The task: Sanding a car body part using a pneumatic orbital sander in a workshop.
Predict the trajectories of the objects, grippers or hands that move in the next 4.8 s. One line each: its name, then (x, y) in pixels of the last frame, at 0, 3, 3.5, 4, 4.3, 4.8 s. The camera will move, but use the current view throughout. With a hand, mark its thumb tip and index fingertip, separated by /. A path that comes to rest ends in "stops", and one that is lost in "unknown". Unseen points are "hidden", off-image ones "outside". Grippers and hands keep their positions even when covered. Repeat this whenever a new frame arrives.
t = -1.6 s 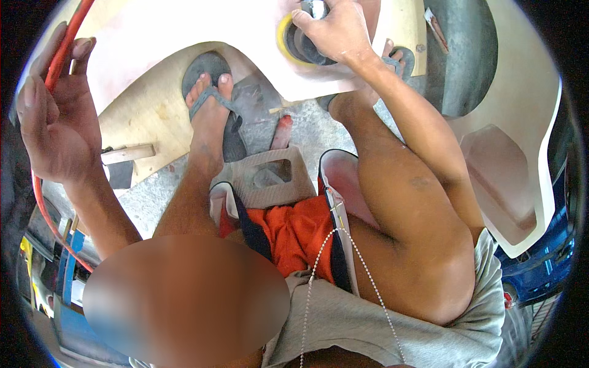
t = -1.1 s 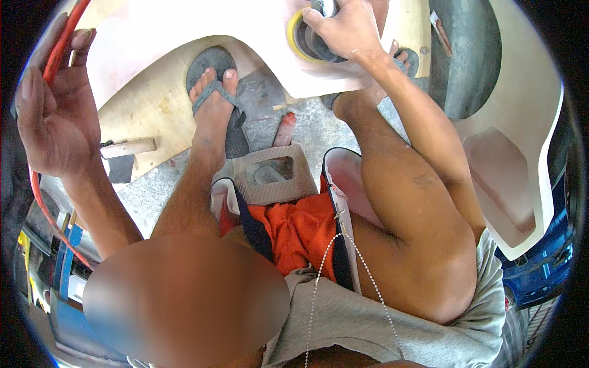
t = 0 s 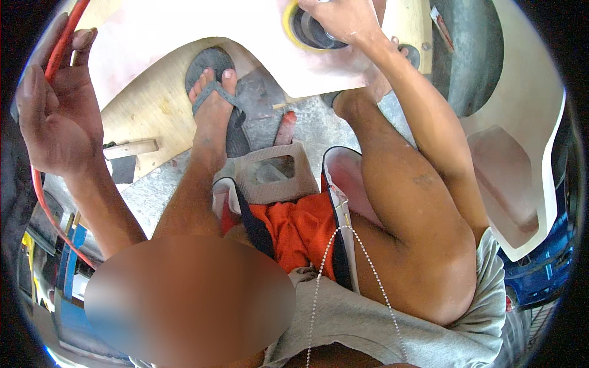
pneumatic orbital sander with yellow pad: (311, 23) (315, 34) (319, 18) (311, 11) (307, 0) outside
right hand: outside (313, 7)/outside outside outside outside outside

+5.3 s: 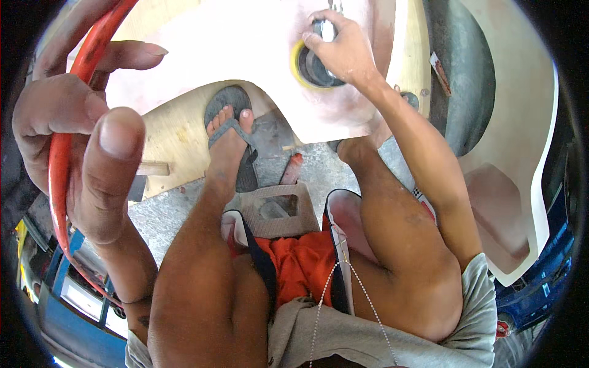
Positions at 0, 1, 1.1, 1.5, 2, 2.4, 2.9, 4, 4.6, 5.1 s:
pneumatic orbital sander with yellow pad: (318, 60) (326, 62) (323, 58) (331, 47) (322, 57) (317, 74) (321, 79) (318, 84) (323, 78) (325, 77)
red air hose: (75, 83) (99, 69) (101, 65) (90, 111) (54, 96) (43, 137) (42, 133) (40, 136) (41, 134) (46, 128)
left hand: (123, 132)/(113, 118) (150, 121)/(122, 101) (160, 116)/(129, 98) (169, 94)/(136, 81) (78, 116)/(75, 108) (66, 121)/(88, 85) (64, 122)/(96, 60) (60, 118)/(91, 51) (64, 115)/(94, 53) (69, 106)/(99, 56)
right hand: (310, 31)/(312, 17) (318, 35)/(322, 23) (316, 30)/(317, 17) (321, 15)/(327, 6) (319, 31)/(321, 22) (316, 48)/(320, 37) (321, 51)/(323, 41) (318, 58)/(317, 45) (321, 51)/(322, 37) (321, 52)/(323, 38)

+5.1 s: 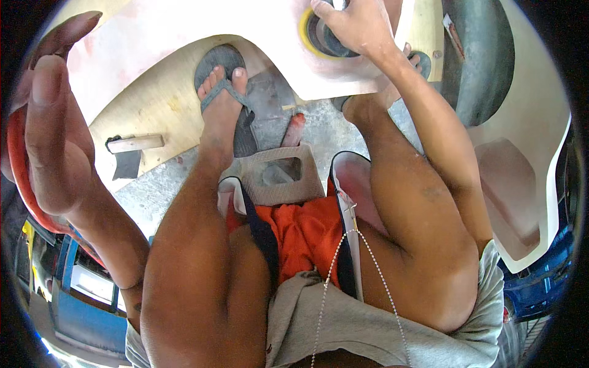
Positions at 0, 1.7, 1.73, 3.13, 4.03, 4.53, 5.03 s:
pneumatic orbital sander with yellow pad: (326, 29) (316, 18) (317, 20) (382, 0) (342, 24) outside outside
red air hose: hidden (51, 69) (51, 66) hidden (171, 213) stops
left hand: (36, 102)/(61, 44) (78, 59)/(61, 71) (78, 59)/(61, 71) unknown
right hand: (320, 3)/outside outside outside outside (333, 117)/(332, 114) outside outside

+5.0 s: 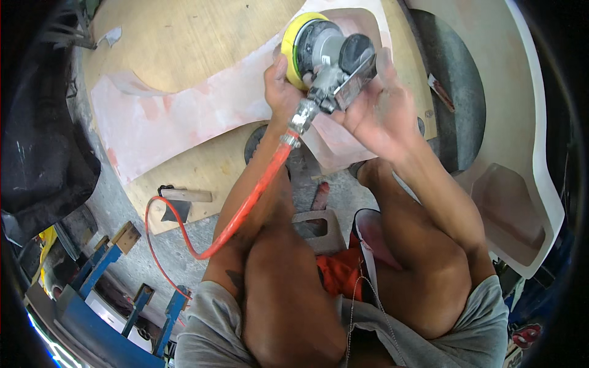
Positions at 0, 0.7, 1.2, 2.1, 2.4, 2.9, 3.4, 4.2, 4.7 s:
pneumatic orbital sander with yellow pad: (327, 61) (353, 56) (344, 55) (328, 68) (325, 67) (319, 60) (313, 60) (316, 73) (321, 78)
red air hose: (235, 224) (276, 210) (318, 182) (260, 143) (258, 143) (258, 145) (258, 145) (270, 157) (271, 165)
left hand: (273, 57)/(305, 43) (290, 179)/(289, 160) (288, 216)/(302, 186) (273, 135)/(234, 92) (272, 136)/(233, 92) (271, 136)/(234, 94) (272, 138)/(236, 93) (286, 150)/(251, 101) (286, 156)/(267, 117)
right hand: (384, 47)/(332, 50) (357, 40)/(358, 38) (335, 49)/(348, 35) (323, 74)/(332, 55) (318, 73)/(327, 52) (312, 67)/(321, 45) (304, 66)/(312, 45) (310, 80)/(318, 57) (316, 88)/(323, 64)

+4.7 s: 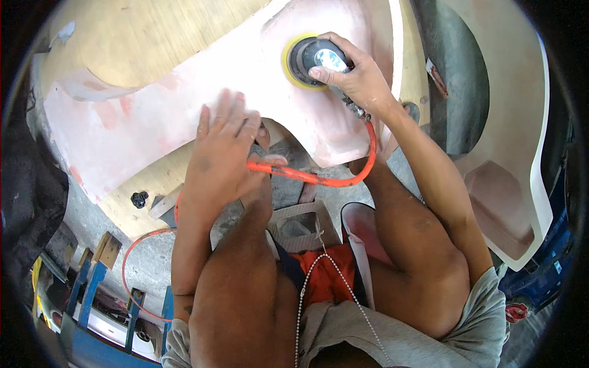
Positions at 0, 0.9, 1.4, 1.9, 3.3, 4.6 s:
pneumatic orbital sander with yellow pad: (316, 62) (322, 29) (331, 20) (325, 21) (321, 50) hidden
red air hose: (258, 167) (290, 232) (287, 226) (288, 225) (288, 232) (277, 231)
left hand: (277, 159)/(251, 112) (296, 243)/(286, 229) (298, 240)/(283, 225) (300, 239)/(285, 225) (297, 245)/(292, 228) (290, 244)/(288, 224)
right hand: (311, 74)/(317, 45) (322, 24)/(333, 5) (329, 14)/outside (322, 15)/(334, 0) (318, 49)/(328, 26) unknown

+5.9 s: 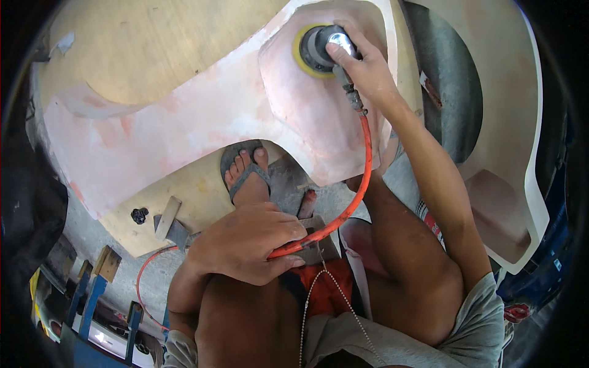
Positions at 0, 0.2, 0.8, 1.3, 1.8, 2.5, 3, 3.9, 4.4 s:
pneumatic orbital sander with yellow pad: (324, 50) (312, 78) (330, 92) (326, 84) (321, 74) (327, 58) (313, 85) (311, 89) (327, 62)
left hand: (295, 265)/(297, 242) (297, 274)/(304, 252) (299, 268)/(303, 253) (298, 268)/(303, 251) (298, 264)/(304, 246) (298, 260)/(303, 239) (300, 265)/(307, 246) (299, 265)/(305, 249) (299, 260)/(305, 239)
right hand: (331, 45)/(336, 28) (314, 83)/(315, 55) (334, 101)/(338, 75) (326, 91)/(333, 63) (322, 79)/(328, 52) (328, 62)/(334, 37) (312, 93)/(313, 62) (309, 97)/(306, 65) (326, 64)/(331, 39)

